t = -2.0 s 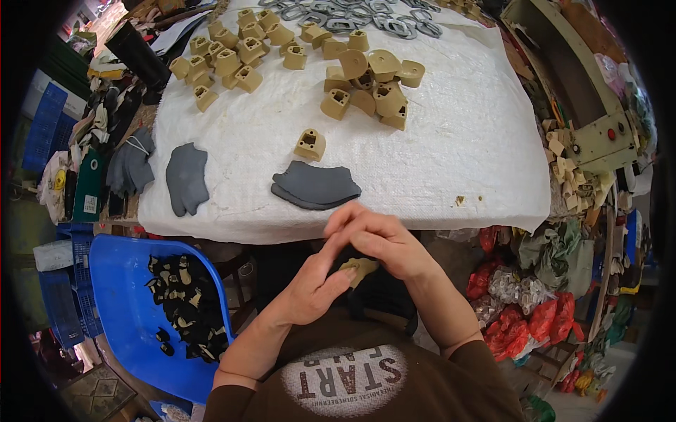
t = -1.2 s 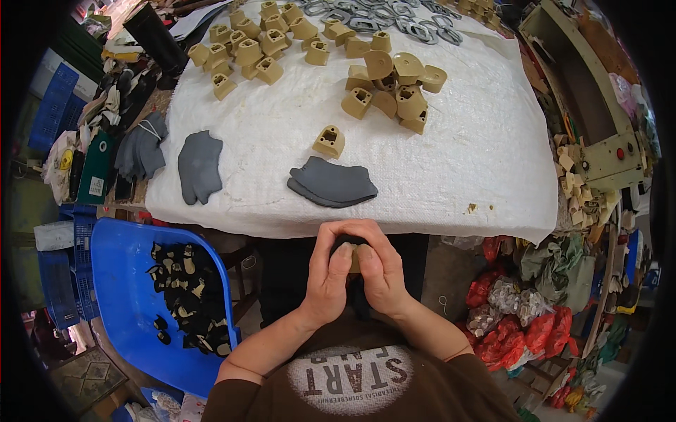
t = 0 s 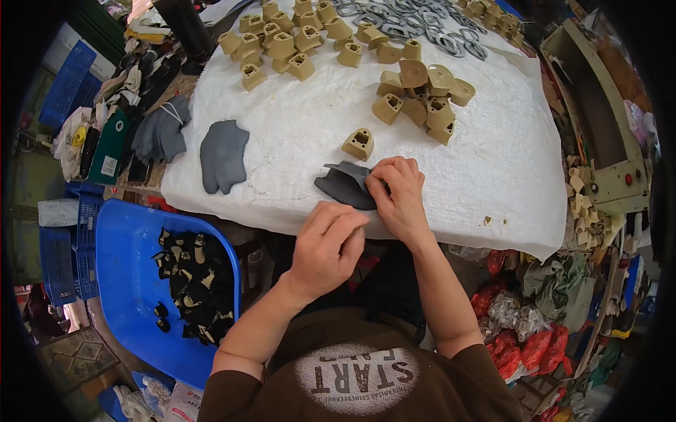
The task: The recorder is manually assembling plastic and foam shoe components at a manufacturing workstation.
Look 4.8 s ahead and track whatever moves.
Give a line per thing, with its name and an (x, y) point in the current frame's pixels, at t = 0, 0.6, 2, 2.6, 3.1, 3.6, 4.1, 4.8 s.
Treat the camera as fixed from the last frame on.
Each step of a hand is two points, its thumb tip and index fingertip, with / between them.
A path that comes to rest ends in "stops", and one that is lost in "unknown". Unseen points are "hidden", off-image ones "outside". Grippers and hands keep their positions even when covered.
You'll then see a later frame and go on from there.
tan plastic heel block: (358, 143) (358, 143) (410, 191) (441, 203) (394, 255) (386, 263) (381, 255) (381, 245)
dark gray heel cover piece: (352, 181) (347, 199) (361, 163) (342, 200) (353, 229) (349, 237) (350, 244) hidden
left hand: (350, 230)/(357, 220) (323, 198)/(348, 179) (341, 156)/(365, 137) (315, 201)/(340, 177) (337, 240)/(362, 209) (344, 254)/(376, 221) (351, 261)/(366, 223) (374, 255)/(372, 222)
right hand: (372, 183)/(374, 179) (376, 168)/(376, 149) (426, 202)/(426, 180) (458, 220)/(459, 188) (389, 274)/(410, 236) (383, 277)/(404, 245) (383, 270)/(397, 237) (391, 264)/(388, 239)

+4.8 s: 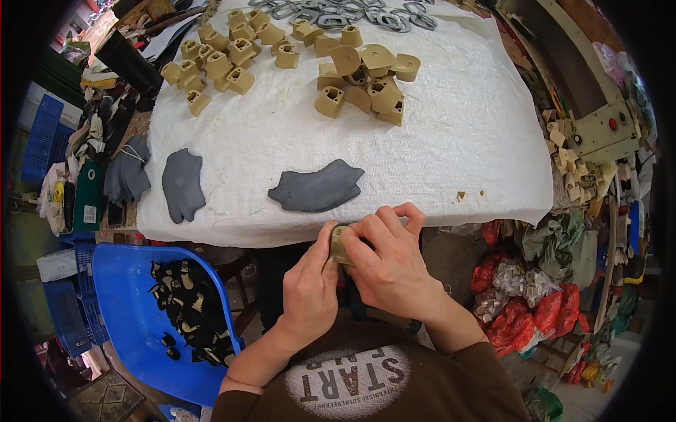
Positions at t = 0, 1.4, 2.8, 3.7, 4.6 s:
tan plastic heel block: (341, 245) (348, 273) (325, 244) (338, 258) (345, 261)
dark gray heel cover piece: hidden (334, 256) (339, 242) (347, 265) (333, 251)
left hand: (335, 256)/(329, 223) (356, 292)/(339, 281) (331, 254)/(328, 231) (320, 237)/(355, 229) (333, 259)/(347, 231)
right hand: (358, 262)/(346, 238) (353, 287)/(346, 257) (353, 272)/(348, 245) (359, 268)/(350, 252) (344, 285)/(330, 237)

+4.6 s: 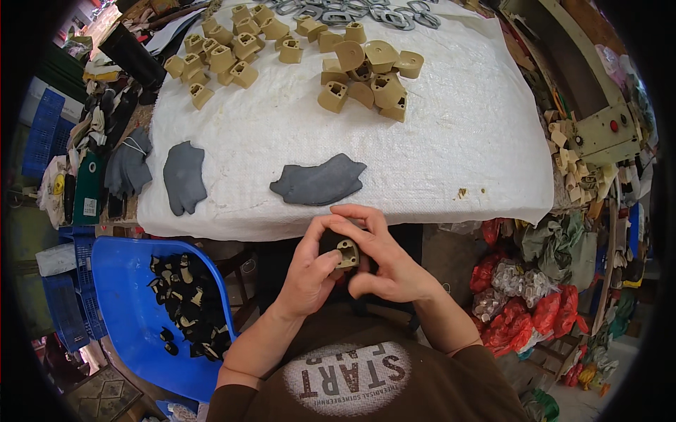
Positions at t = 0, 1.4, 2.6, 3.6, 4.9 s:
tan plastic heel block: (345, 254) (342, 259) (356, 263) (342, 258) hidden
dark gray heel cover piece: (334, 244) (333, 248) (352, 248) (337, 248) hidden
left hand: (334, 252)/(347, 225) (334, 246)/(345, 232) (347, 264)/(353, 224) (336, 256)/(338, 226) (315, 206)/(335, 190)
right hand: (344, 279)/(331, 230) (350, 253)/(328, 231) (368, 225)/(351, 228) (351, 257)/(333, 230) (346, 192)/(351, 183)

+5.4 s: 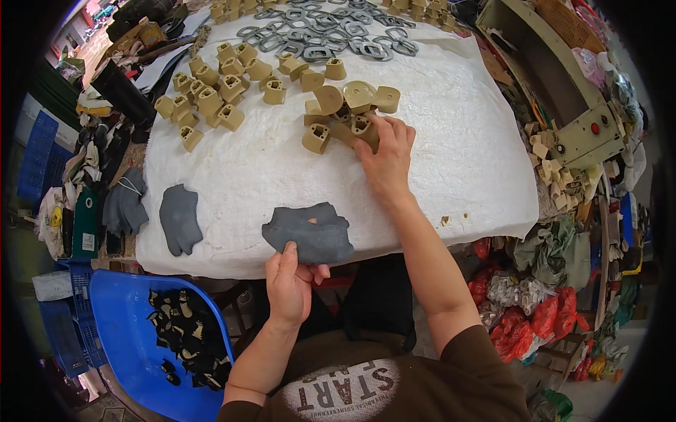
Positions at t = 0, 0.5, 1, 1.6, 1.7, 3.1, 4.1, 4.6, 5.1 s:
dark gray heel cover piece: (309, 239) (311, 249) (302, 254) (309, 255) (312, 258) (302, 284) (329, 279) (330, 287) (370, 288)
tan plastic heel block: (370, 138) (373, 144) (361, 172) (379, 199) (381, 198) (336, 286) (344, 278) (344, 296) (354, 288)
left hand: (288, 243)/(313, 226) (288, 250)/(313, 237) (280, 257)/(306, 239) (291, 262)/(303, 230) (292, 263)/(307, 235) (302, 291)/(317, 258) (326, 289)/(327, 256) (339, 298)/(357, 296) (345, 302)/(337, 295)
right hand: (359, 141)/(374, 115) (367, 151)/(373, 130) (358, 181)/(374, 174) (372, 221)/(380, 185) (378, 213)/(382, 179) (336, 304)/(338, 270) (347, 292)/(348, 273) (343, 316)/(341, 290) (348, 305)/(349, 277)

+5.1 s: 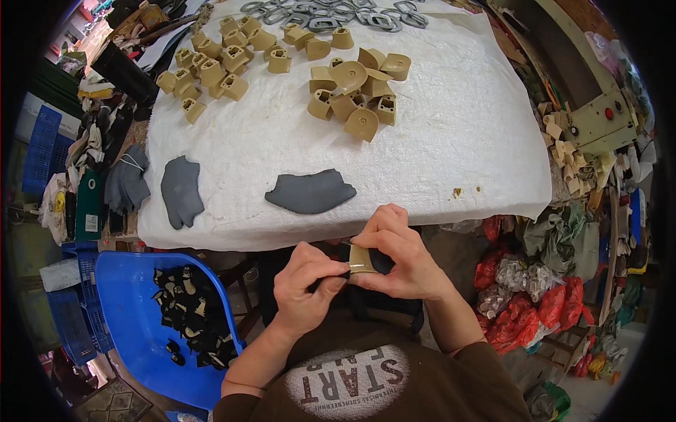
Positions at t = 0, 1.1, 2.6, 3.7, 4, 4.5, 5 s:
dark gray heel cover piece: (378, 260) (353, 252) (348, 257) (335, 256) (330, 258) (340, 268) (337, 258)
tan plastic heel block: (361, 260) (338, 261) (334, 258) (348, 265) (342, 267) (353, 274) (349, 264)
left hand: (351, 274)/(343, 266) (345, 275)/(342, 241) (315, 235)/(355, 224) (334, 261)/(352, 229) (336, 265)/(344, 243) (354, 296)/(357, 244) (341, 276)/(353, 233)
right hand: (355, 278)/(356, 247) (359, 257)/(359, 251) (360, 256)/(349, 233) (352, 283)/(343, 245) (348, 279)/(334, 252) (344, 239)/(338, 251) (355, 248)/(331, 239)

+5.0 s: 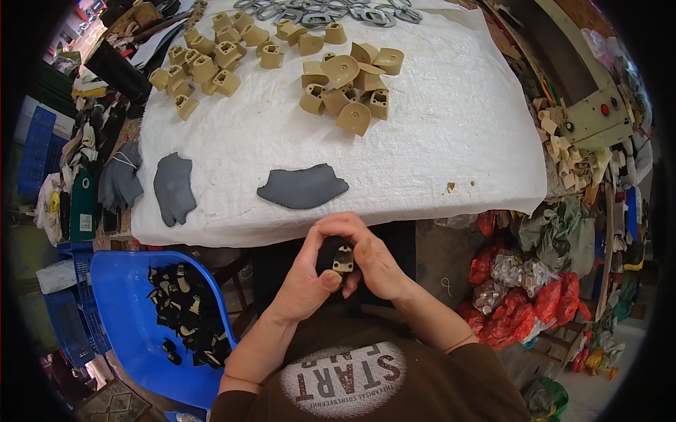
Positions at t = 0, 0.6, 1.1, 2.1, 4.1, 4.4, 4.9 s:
dark gray heel cover piece: (302, 187) (302, 187) (302, 187) (302, 187) (304, 208) (302, 220) (304, 226)
tan plastic heel block: (354, 118) (354, 118) (354, 118) (354, 118) (354, 118) (362, 115) (367, 134)
left hand: (335, 271)/(346, 228) (334, 260)/(328, 218) (341, 270)/(346, 230) (315, 242)/(331, 235) (290, 205)/(312, 189) (294, 219)/(316, 204) (284, 218)/(313, 209)
right hand: (348, 243)/(325, 235) (350, 253)/(334, 222) (351, 238)/(340, 233) (332, 252)/(317, 231) (343, 175)/(333, 151) (363, 140)/(345, 116) (364, 144)/(380, 127)

